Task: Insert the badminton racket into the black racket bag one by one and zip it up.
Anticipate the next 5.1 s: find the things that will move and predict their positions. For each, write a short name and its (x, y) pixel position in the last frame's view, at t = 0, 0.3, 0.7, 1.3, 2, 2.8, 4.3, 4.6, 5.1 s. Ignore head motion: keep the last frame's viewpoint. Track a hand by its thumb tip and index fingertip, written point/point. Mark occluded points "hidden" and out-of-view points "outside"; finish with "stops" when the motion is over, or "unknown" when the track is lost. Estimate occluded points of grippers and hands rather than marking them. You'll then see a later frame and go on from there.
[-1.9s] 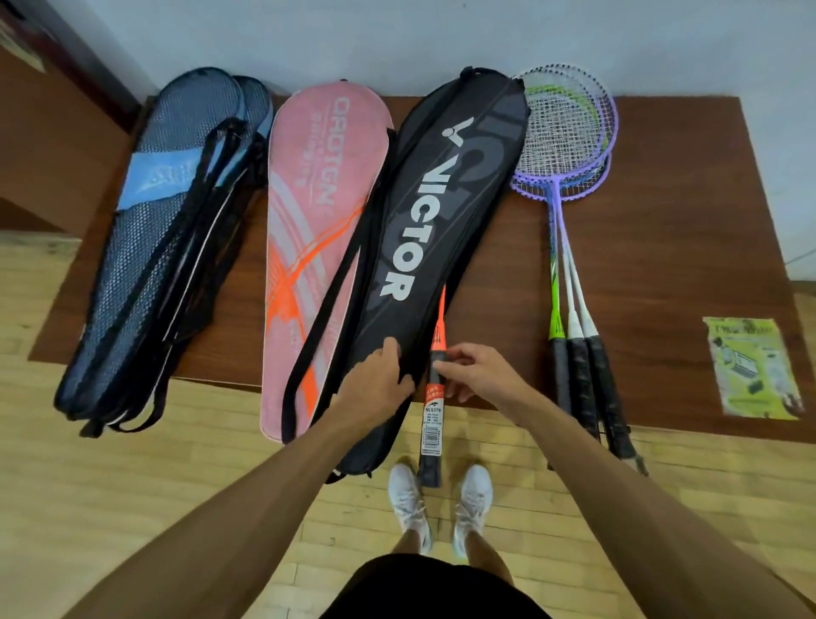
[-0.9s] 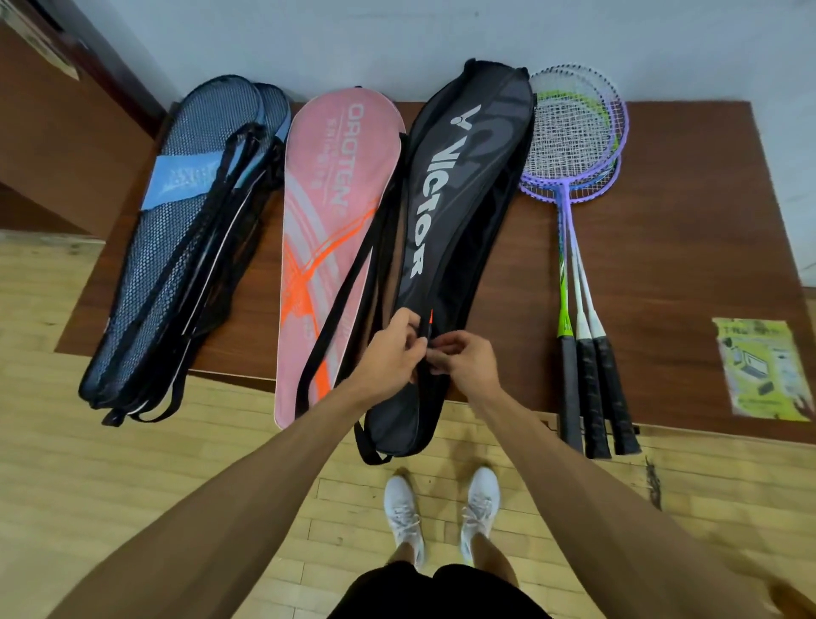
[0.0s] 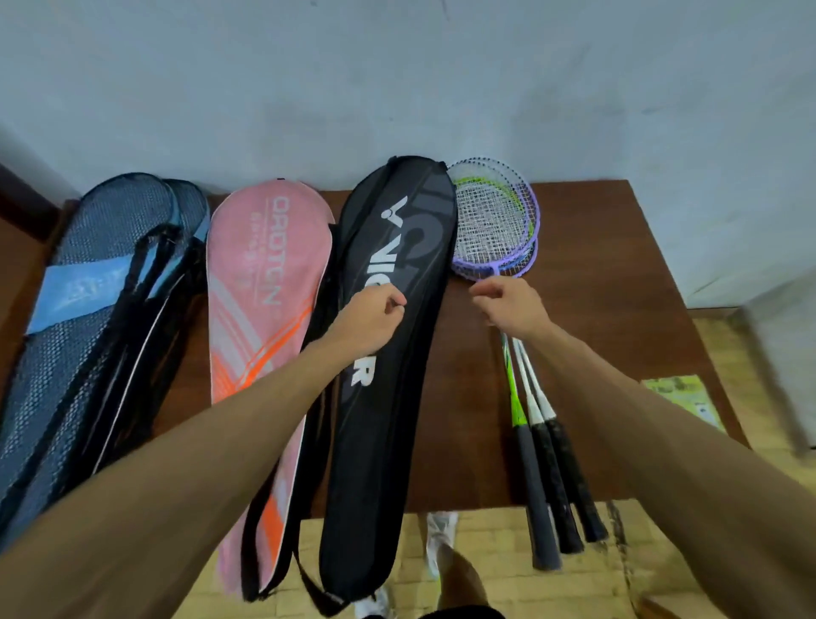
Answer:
black Victor racket bag: (386, 338) (386, 338) (386, 338) (390, 346) (396, 353) (385, 368) (361, 381) (366, 371) (362, 382)
left hand: (398, 305)/(405, 304) (431, 244)/(429, 236) (439, 219)/(431, 209) (458, 244)/(440, 219) (461, 253)/(448, 242) (460, 283)/(441, 249) (412, 314)/(411, 280) (387, 395)/(396, 362) (379, 414)/(384, 381)
right hand: (475, 299)/(467, 293) (480, 221)/(473, 216) (461, 197)/(452, 188) (474, 215)/(472, 208) (493, 246)/(492, 243) (480, 246)/(477, 254) (441, 329)/(435, 329) (444, 344)/(437, 340) (406, 413)/(402, 411)

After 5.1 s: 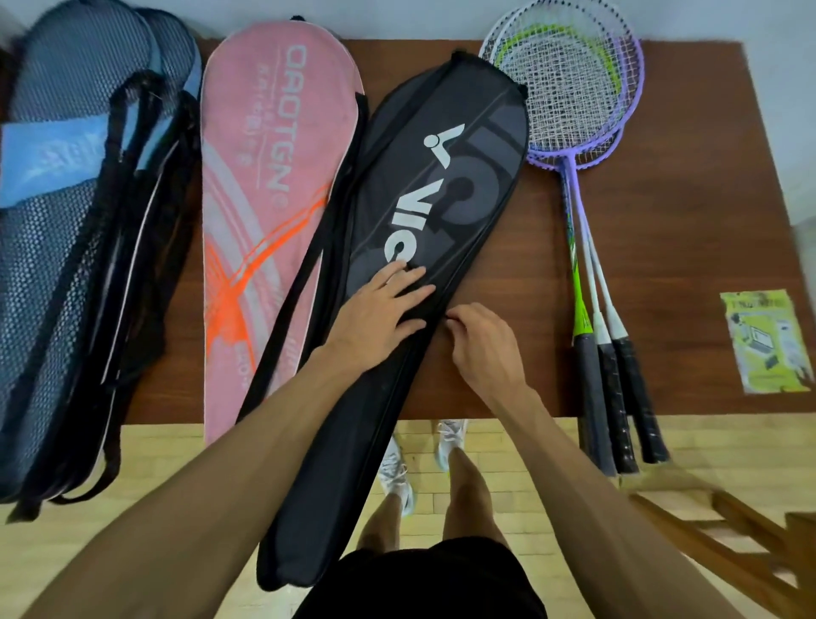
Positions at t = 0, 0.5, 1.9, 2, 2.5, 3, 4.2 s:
black Victor racket bag: (393, 287) (393, 291) (416, 274) (419, 266) (420, 265) (417, 273) (418, 240)
left hand: (421, 321)/(427, 284) (398, 386)/(413, 340) (430, 426)/(434, 380) (432, 426)/(435, 381) (431, 423)/(434, 378) (405, 512)/(374, 483) (385, 457)/(376, 423)
right hand: (453, 321)/(446, 319) (459, 326)/(450, 327) (460, 435)/(452, 434) (460, 455)/(453, 455) (450, 527)/(444, 529) (443, 509)/(433, 508) (413, 379)/(428, 350)

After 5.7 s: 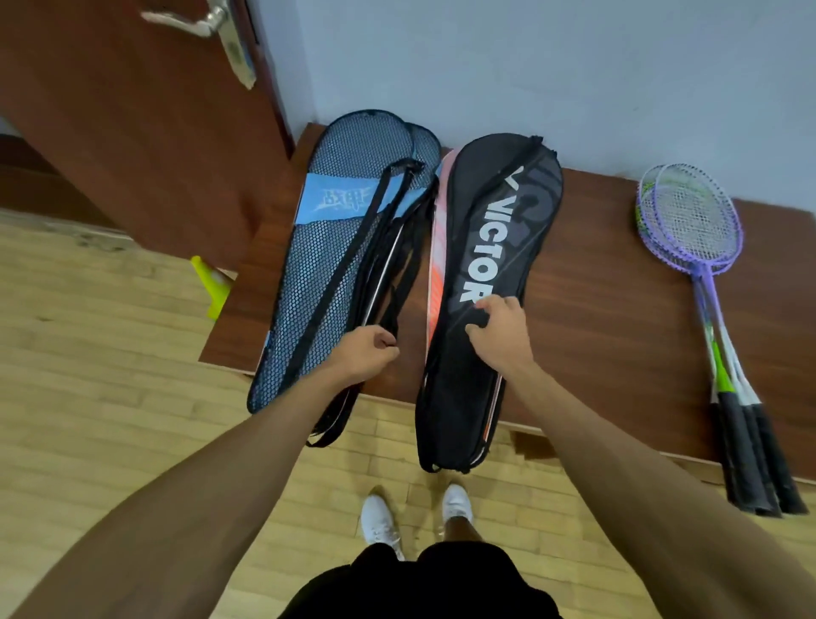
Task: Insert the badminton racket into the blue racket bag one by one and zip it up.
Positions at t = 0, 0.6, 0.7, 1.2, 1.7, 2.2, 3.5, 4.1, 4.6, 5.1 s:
blue mesh racket bag: (329, 249) (329, 251) (330, 247) (320, 265) (305, 328) (381, 329) (567, 292) (584, 290) (576, 292) (593, 297)
purple and white badminton racket: (717, 316) (717, 316) (717, 316) (717, 316) (717, 316) (717, 316) (717, 316) (717, 316) (722, 309) (752, 308)
left hand: (398, 347)/(394, 338) (352, 313)/(341, 307) (345, 308)/(338, 306) (302, 283)/(300, 271) (281, 337)/(282, 329) (360, 317)/(377, 306) (578, 342)/(576, 330) (648, 307)/(638, 304) (597, 333)/(580, 316) (607, 321)/(592, 314)
right hand: (470, 327)/(477, 304) (387, 288)/(384, 282) (383, 286)/(381, 281) (350, 282)/(367, 278) (323, 379)/(331, 382) (402, 353)/(402, 335) (635, 351)/(632, 348) (733, 308)/(729, 310) (727, 307)/(723, 309) (752, 305)/(748, 299)

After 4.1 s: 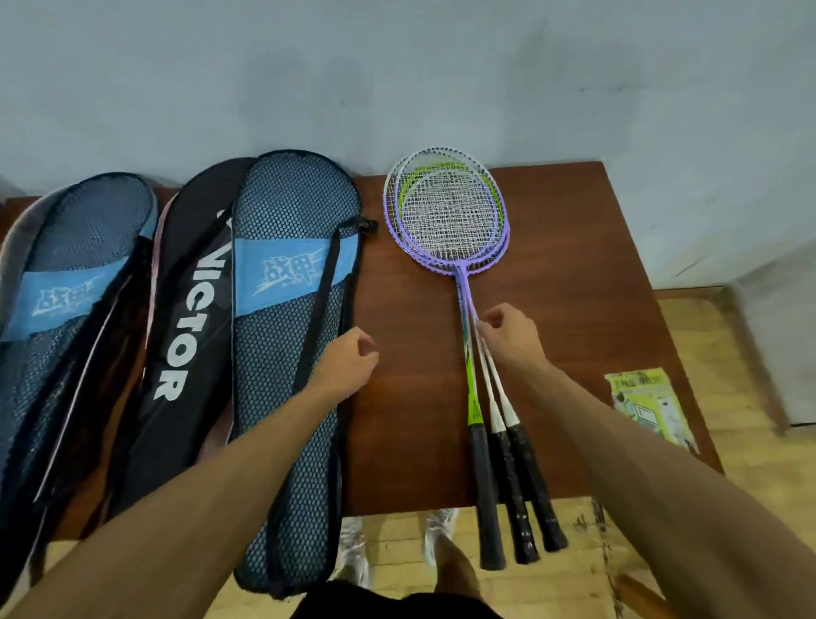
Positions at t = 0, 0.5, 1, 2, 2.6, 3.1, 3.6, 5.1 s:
blue mesh racket bag: (291, 351) (300, 347) (288, 363) (308, 403) (252, 364) (258, 353) (275, 377) (255, 371)
purple and white badminton racket: (476, 325) (483, 316) (478, 326) (440, 436) (330, 356) (309, 348) (328, 386) (292, 351)
left hand: (376, 348)/(373, 343) (347, 382)/(330, 365) (327, 379)/(318, 371) (325, 380)/(322, 364) (284, 361)/(285, 354) (299, 366)/(294, 353) (305, 458)/(300, 454) (283, 500)/(278, 499)
right hand: (479, 320)/(486, 318) (484, 315)/(486, 315) (476, 322)/(477, 313) (447, 447)/(448, 443) (353, 374)/(341, 361) (354, 373)/(353, 362) (340, 461)/(350, 450) (312, 465)/(301, 453)

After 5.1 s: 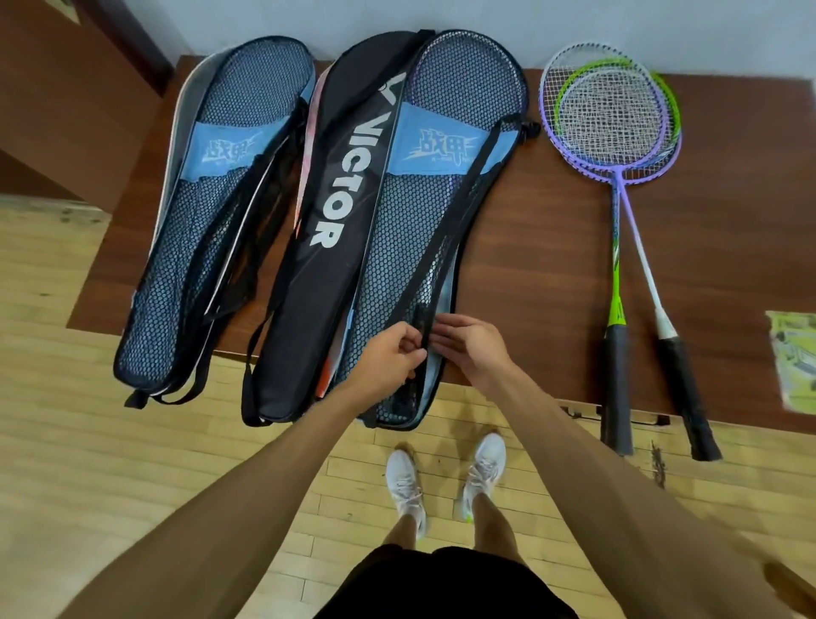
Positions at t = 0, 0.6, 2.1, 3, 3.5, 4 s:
blue mesh racket bag: (421, 223) (429, 229) (442, 219) (461, 226) (482, 233) (508, 242)
purple and white badminton racket: (636, 236) (636, 236) (582, 254) (565, 304) (576, 322) (580, 340)
left hand: (421, 351)/(419, 348) (445, 336)/(445, 334) (457, 292)/(453, 289) (455, 286)/(448, 281) (472, 259)/(463, 254) (507, 270)/(498, 263)
right hand: (445, 332)/(434, 320) (504, 336)/(495, 331) (584, 268)/(584, 261) (566, 336)/(568, 332) (591, 368)/(588, 367) (604, 379)/(599, 377)

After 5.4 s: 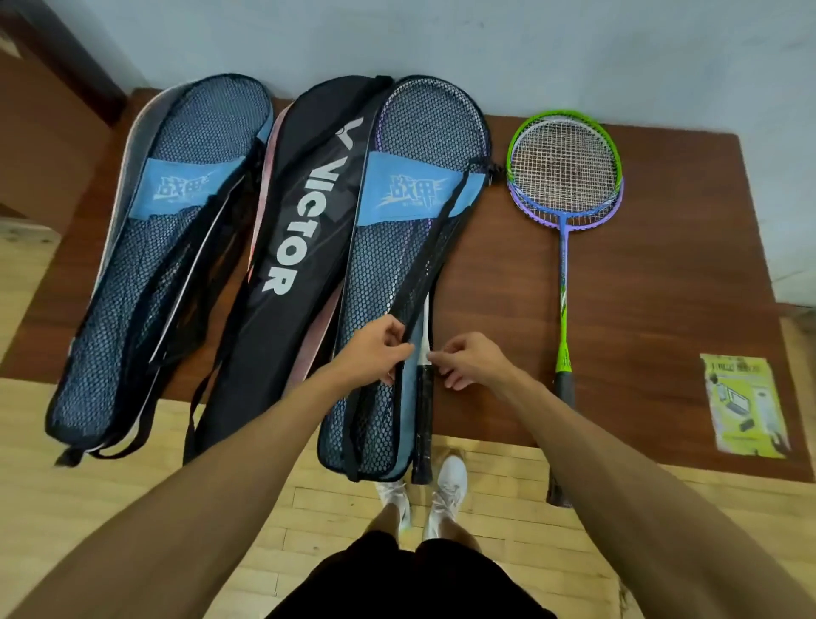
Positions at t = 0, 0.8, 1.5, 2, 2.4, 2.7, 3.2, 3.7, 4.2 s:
blue mesh racket bag: (398, 262) (396, 272) (394, 278) (400, 269) (400, 268) (396, 266) (405, 266) (401, 267) (399, 276)
purple and white badminton racket: (422, 274) (410, 270) (414, 257) stops
left hand: (411, 342)/(402, 340) (400, 395)/(400, 386) (419, 292)/(430, 285) (448, 214)/(456, 187) (450, 210)/(459, 181) (454, 203)/(463, 176) (448, 218)/(458, 198) (415, 319)/(427, 285) (420, 311)/(431, 276)
right hand: (426, 355)/(437, 363) (406, 389)/(402, 380) (494, 280)/(489, 276) (493, 191)/(491, 189) (490, 180)/(487, 196) (477, 221)/(479, 226) (469, 275)/(469, 277) (469, 290)/(465, 289) (435, 354)/(429, 354)

